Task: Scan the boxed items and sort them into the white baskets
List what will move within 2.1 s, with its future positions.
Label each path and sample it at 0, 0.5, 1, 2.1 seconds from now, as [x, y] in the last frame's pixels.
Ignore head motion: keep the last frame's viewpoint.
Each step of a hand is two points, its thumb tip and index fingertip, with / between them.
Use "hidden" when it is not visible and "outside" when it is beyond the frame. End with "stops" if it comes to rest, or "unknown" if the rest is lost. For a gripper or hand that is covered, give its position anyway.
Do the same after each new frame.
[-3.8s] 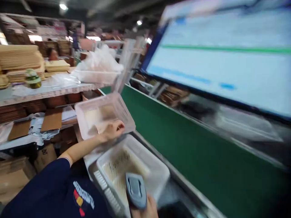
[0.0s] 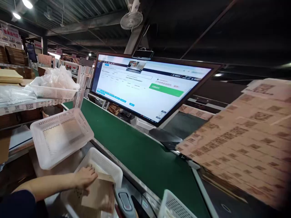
grey handheld barcode scanner: hidden [128, 211] hidden outside
flat tan product box: [99, 192] [98, 194] [111, 155] [105, 154]
left hand: [88, 194]/[95, 179] [92, 184]/[101, 170] [103, 154]/[99, 150] [99, 150]/[95, 143]

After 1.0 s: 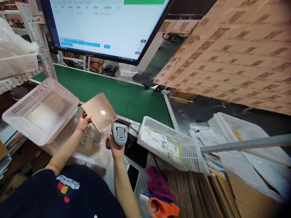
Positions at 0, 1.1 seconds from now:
left hand: [91, 115]/[88, 113] [86, 113]/[82, 109]

